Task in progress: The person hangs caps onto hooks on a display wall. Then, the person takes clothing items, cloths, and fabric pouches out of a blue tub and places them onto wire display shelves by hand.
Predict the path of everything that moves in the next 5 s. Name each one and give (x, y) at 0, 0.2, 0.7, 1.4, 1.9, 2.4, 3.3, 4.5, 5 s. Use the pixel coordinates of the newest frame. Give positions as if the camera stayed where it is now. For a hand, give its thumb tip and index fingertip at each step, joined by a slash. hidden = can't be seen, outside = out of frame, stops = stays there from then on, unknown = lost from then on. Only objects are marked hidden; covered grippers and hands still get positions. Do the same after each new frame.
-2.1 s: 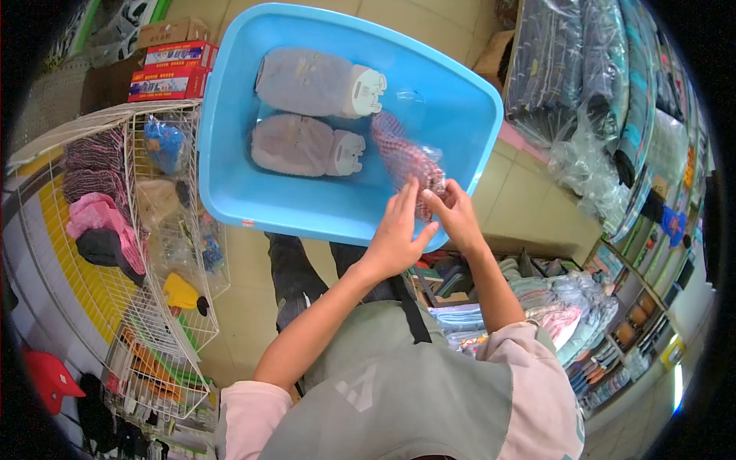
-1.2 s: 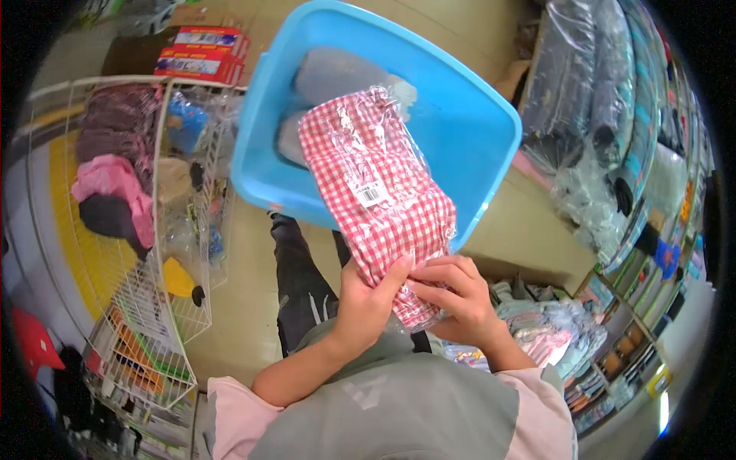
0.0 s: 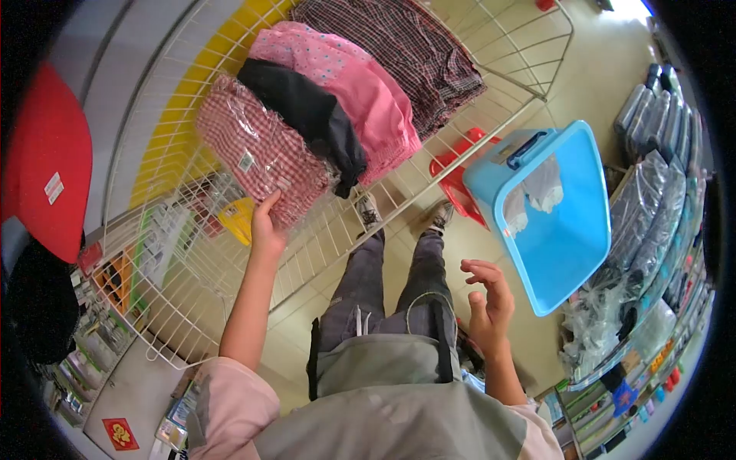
pale pink fabric pouch with header card: (515, 209) (515, 209) (515, 209) (515, 209) (503, 197) (550, 237) (210, 201) (229, 216) (228, 218)
beige fabric pouch with header card: hidden hidden hidden hidden hidden (511, 200) (511, 200) (511, 200) (494, 197)
left hand: (276, 192)/(278, 180) (281, 205)/(284, 193) (285, 205)/(283, 195) (248, 226)/(239, 211) (459, 276)/(457, 261) (570, 275)/(579, 247) (206, 236)/(199, 236) (228, 238)/(221, 235) (283, 291)/(261, 276)
right hand: (468, 291)/(472, 270) (458, 284)/(460, 266) (446, 283)/(445, 267) (546, 253)/(548, 248) (515, 204)/(525, 192) (561, 245)/(562, 240) (486, 281)/(494, 274) (536, 217)/(538, 212) (499, 205)/(513, 185)

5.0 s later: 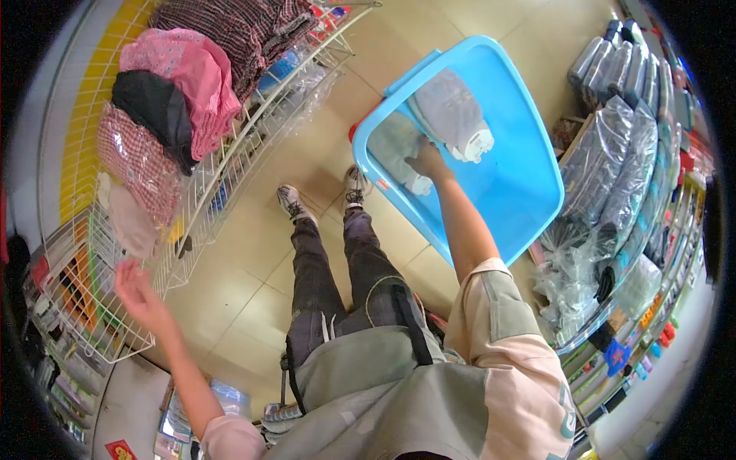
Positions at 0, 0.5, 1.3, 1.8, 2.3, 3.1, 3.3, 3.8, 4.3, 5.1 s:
beige fabric pouch with header card: (399, 152) (438, 170) (221, 297) (98, 233) (125, 215) stops
left hand: (137, 272)/(122, 260) (378, 315)/(374, 295) (201, 337)/(190, 306) (86, 264)/(92, 252) (124, 246)/(123, 242) (130, 219)/(112, 213) unknown
right hand: (406, 160)/(424, 135) (464, 198)/(464, 187) (439, 334)/(428, 350) (317, 387)/(308, 388) (267, 397)/(262, 392) (272, 387)/(272, 380) (293, 388)/(292, 382) (316, 383)/(314, 375) (459, 257)/(457, 245) (460, 128)/(443, 134)

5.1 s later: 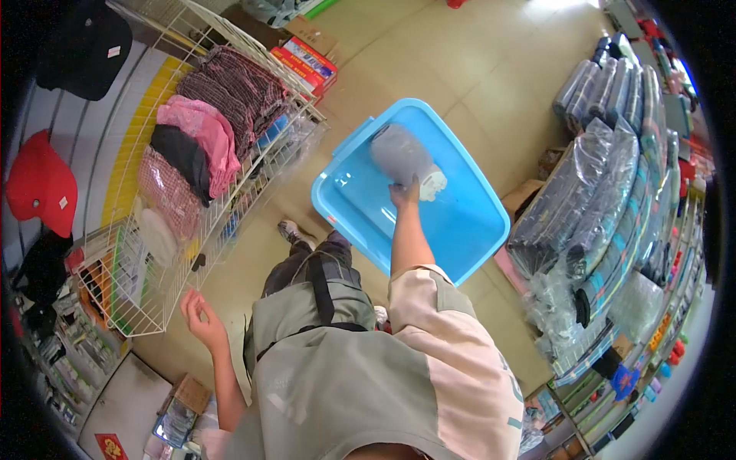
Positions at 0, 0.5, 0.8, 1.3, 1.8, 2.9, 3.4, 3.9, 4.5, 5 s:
lavender fabric pouch with header card: (406, 160) (411, 160) (419, 176) (263, 239) (124, 277) (151, 259) (150, 257) (149, 259) stops
left hand: (201, 301)/(199, 295) (212, 297)/(214, 294) (246, 269)/(247, 261) (254, 286)/(252, 263) (125, 292)/(126, 287) (160, 282)/(149, 275) (159, 281)/(148, 274) (155, 281)/(147, 285) (166, 303)/(156, 297) (171, 283)/(160, 274)
right hand: (413, 172)/(404, 178) (420, 164)/(420, 163) (425, 191)/(426, 178) (289, 240)/(287, 221) (197, 273)/(199, 261) (200, 277)/(207, 268) (220, 277)/(228, 267) (377, 209)/(378, 204) (400, 176)/(392, 184) (416, 166)/(413, 167)

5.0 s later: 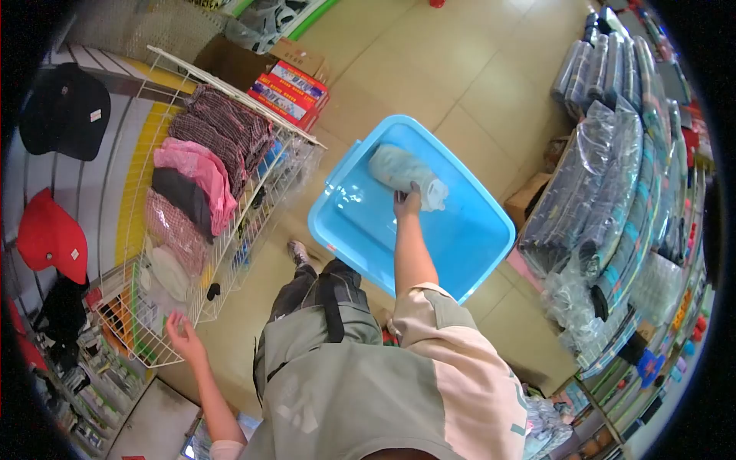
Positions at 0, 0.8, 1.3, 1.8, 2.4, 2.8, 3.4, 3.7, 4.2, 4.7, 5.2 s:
light gray fabric pouch with header card: (406, 175) (277, 264) (148, 317) (164, 296) (163, 290) (152, 293) (161, 290) (154, 297) stops
left hand: (184, 319)/(173, 311) (235, 317)/(223, 288) (153, 338)/(151, 330) (166, 311)/(164, 312) (164, 309)/(162, 308) (153, 310)/(151, 308) (168, 305)/(162, 308) (162, 305)/(150, 308) (180, 302)/(159, 296) (183, 304)/(161, 295) (187, 305)/(162, 295)
right hand: (414, 181)/(411, 182) (302, 266)/(298, 246) (183, 326)/(180, 312) (186, 330)/(186, 319) (186, 332)/(189, 321) (188, 330)/(191, 320) (193, 328)/(195, 320) (193, 328)/(195, 320) (189, 328)/(191, 321) (192, 326)/(195, 319) (238, 306)/(242, 296)

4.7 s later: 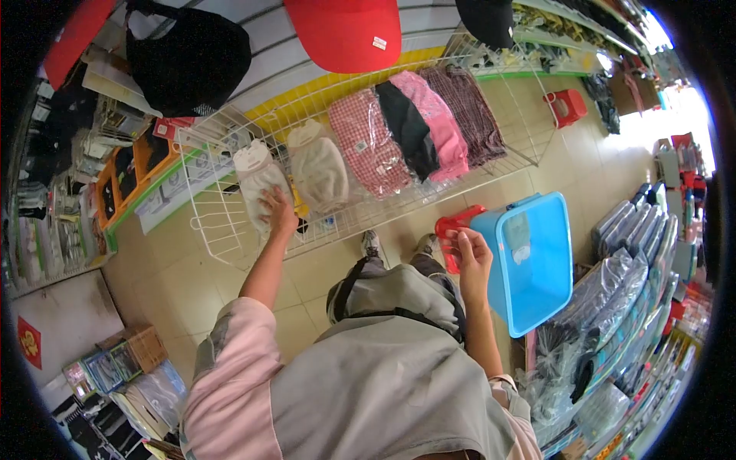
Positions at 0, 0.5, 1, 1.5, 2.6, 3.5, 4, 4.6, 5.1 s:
gray-green fabric pouch with header card: (517, 239) (517, 239) (517, 239) (517, 239) (546, 238) (255, 198) (263, 187) (264, 190) (271, 188)
left hand: (295, 214)/(273, 186) (297, 218)/(274, 187) (297, 203)/(274, 186) (410, 241)/(408, 215) (465, 246)/(461, 229) (245, 192)/(235, 188) (244, 196)/(232, 194) (256, 200)/(242, 194) (274, 202)/(261, 192)
right hand: (463, 234)/(458, 230) (516, 241)/(508, 237) (540, 250)/(533, 248) (515, 241)/(500, 245) (558, 245)/(551, 236) (458, 247)/(456, 236) (491, 277)/(491, 269) (488, 304)/(488, 300) (497, 305)/(516, 299)

